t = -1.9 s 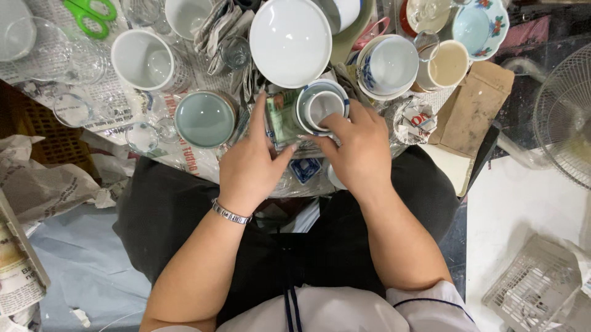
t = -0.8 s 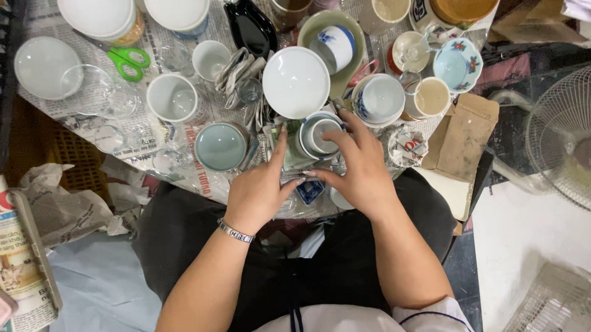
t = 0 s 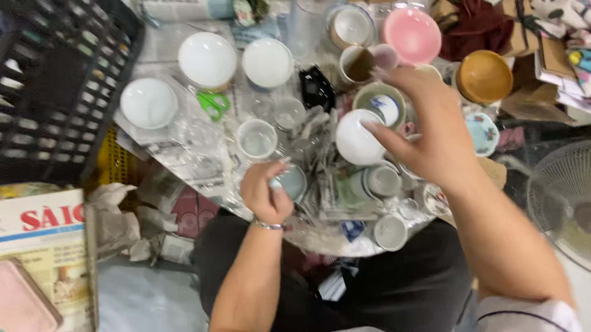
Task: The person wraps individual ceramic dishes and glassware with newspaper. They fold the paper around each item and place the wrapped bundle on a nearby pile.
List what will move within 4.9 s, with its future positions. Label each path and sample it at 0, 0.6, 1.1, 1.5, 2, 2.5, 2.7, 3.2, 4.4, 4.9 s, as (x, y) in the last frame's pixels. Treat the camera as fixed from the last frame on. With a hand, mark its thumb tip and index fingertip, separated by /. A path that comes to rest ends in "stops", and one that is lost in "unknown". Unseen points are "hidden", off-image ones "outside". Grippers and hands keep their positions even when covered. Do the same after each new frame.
newspaper sheet with blue panel: (189, 8) (192, 11) (191, 2) outside outside outside outside outside outside outside
left hand: (273, 179)/(278, 164) (274, 179)/(281, 164) (283, 166)/(290, 154) (267, 172)/(261, 157) (368, 307)/(348, 291) outside/(358, 316) outside/(350, 296) outside/(362, 311) outside outside
right hand: (371, 133)/(386, 83) (240, 25)/outside (244, 18)/outside outside outside outside/(416, 321) outside/(418, 330) outside outside outside

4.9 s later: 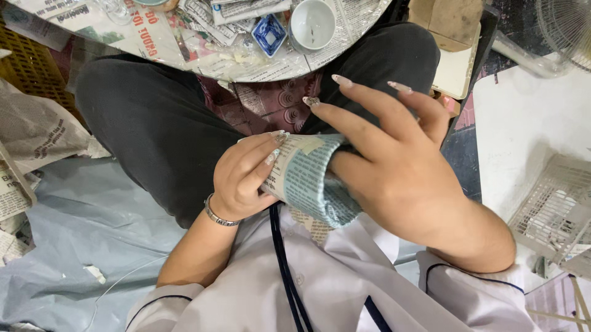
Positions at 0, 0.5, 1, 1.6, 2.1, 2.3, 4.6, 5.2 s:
newspaper sheet with blue panel: (309, 180) (320, 172) (336, 164) (275, 110) (317, 131) (365, 121) (383, 99) (373, 82)
tall clear glass: hidden hidden hidden hidden hidden (275, 141) outside hidden
left hand: (301, 174)/(273, 153) (308, 184)/(271, 148) (305, 196)/(282, 146) (289, 164)/(265, 124) (257, 158)/(284, 144) (253, 153)/(281, 139) outside outside
right hand: (346, 175)/(350, 172) (362, 166)/(377, 152) (409, 92)/(389, 99) (328, 131)/(322, 117) (409, 142)/(401, 134) (471, 156)/(466, 144) (463, 75)/(461, 72) (476, 62)/(463, 45)

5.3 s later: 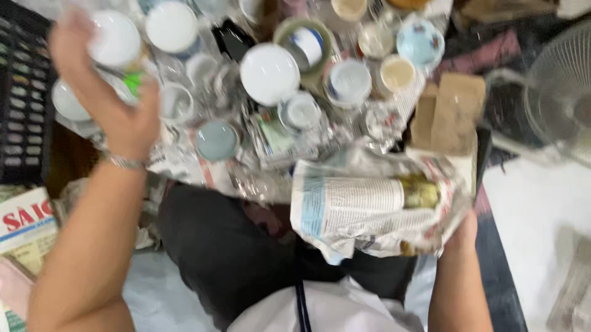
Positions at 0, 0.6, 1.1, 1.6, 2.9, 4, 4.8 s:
newspaper sheet with blue panel: (374, 205) (378, 295) (386, 287) (370, 278) (356, 271) (356, 264) (362, 238)
left hand: (148, 80)/(101, 41) (393, 321)/(396, 302) (396, 319)/(408, 278) outside/(356, 290) (300, 277)/(297, 274) outside/(409, 313) (400, 296)/(408, 254)
right hand: (456, 190)/(435, 172) (387, 218)/(385, 200) (438, 269)/(441, 273) (423, 300)/(394, 287) (421, 303)/(415, 272) (411, 313)/(409, 270) (443, 218)/(437, 210)

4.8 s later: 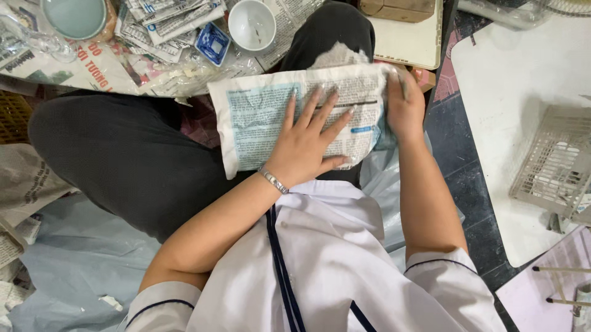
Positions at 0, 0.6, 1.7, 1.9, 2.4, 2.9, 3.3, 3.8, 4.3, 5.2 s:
newspaper sheet with blue panel: (305, 115) (316, 110) (320, 107) (314, 103) (311, 200) (325, 160) (334, 153) (325, 128) (344, 120) (326, 100)
left hand: (346, 162)/(349, 113) (341, 153)/(340, 105) (342, 154)/(335, 102) (336, 155)/(331, 118) (352, 129)/(380, 110) (261, 143)/(281, 138) (311, 193)/(335, 173) (340, 117)/(354, 84) (285, 152)/(303, 135) (287, 106)/(276, 113)
right hand: (392, 76)/(387, 71) (421, 161)/(404, 125) (353, 150)/(355, 140) (371, 137)/(370, 123) (356, 202)/(347, 192) (355, 188)/(353, 179) (348, 187)/(346, 176) (350, 191)/(333, 168) (375, 129)/(368, 141) (373, 87)/(379, 82)

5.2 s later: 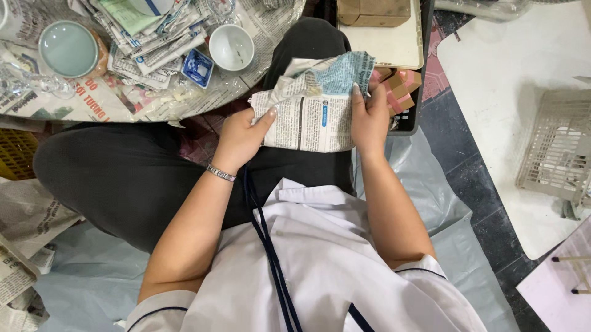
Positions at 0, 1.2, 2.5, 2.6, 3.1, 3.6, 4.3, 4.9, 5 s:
newspaper sheet with blue panel: (312, 106) (317, 99) (316, 143) (320, 142) (315, 126) (317, 113) (325, 109) (314, 114) (314, 114)
left hand: (274, 115)/(265, 122) (326, 132)/(326, 77) (284, 151)/(310, 154) (284, 156)/(309, 155) (293, 167)/(299, 157) (286, 98)/(280, 115) (323, 124)/(321, 87) (298, 107)/(265, 78) (292, 109)/(273, 90)
right hand: (356, 90)/(361, 85) (362, 80)/(357, 76) (374, 155)/(333, 176) (365, 161)/(328, 164) (353, 162)/(340, 154) (347, 94)/(356, 98) (344, 104)/(356, 81) (310, 156)/(321, 104) (308, 157)/(316, 108)

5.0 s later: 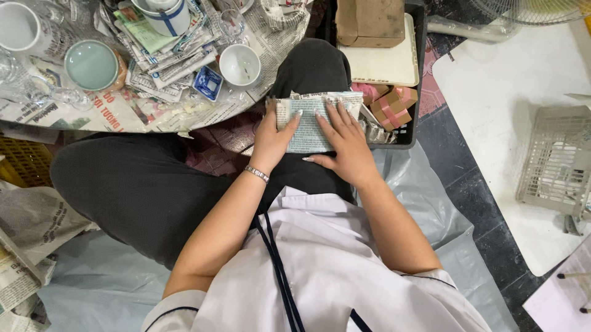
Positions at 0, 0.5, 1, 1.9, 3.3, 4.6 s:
newspaper sheet with blue panel: (316, 122) (336, 100) (330, 142) (332, 153) (323, 132) (114, 28)
left hand: (295, 116)/(276, 98) (334, 167)/(342, 152) (332, 200)/(342, 189) (303, 178)/(316, 171) (322, 148)/(312, 101) (87, 49)/(97, 41)
right hand: (309, 162)/(318, 116) (336, 148)/(336, 117) (342, 164)/(323, 155) (351, 187)/(340, 173) (328, 144)/(347, 100) (182, 44)/outside

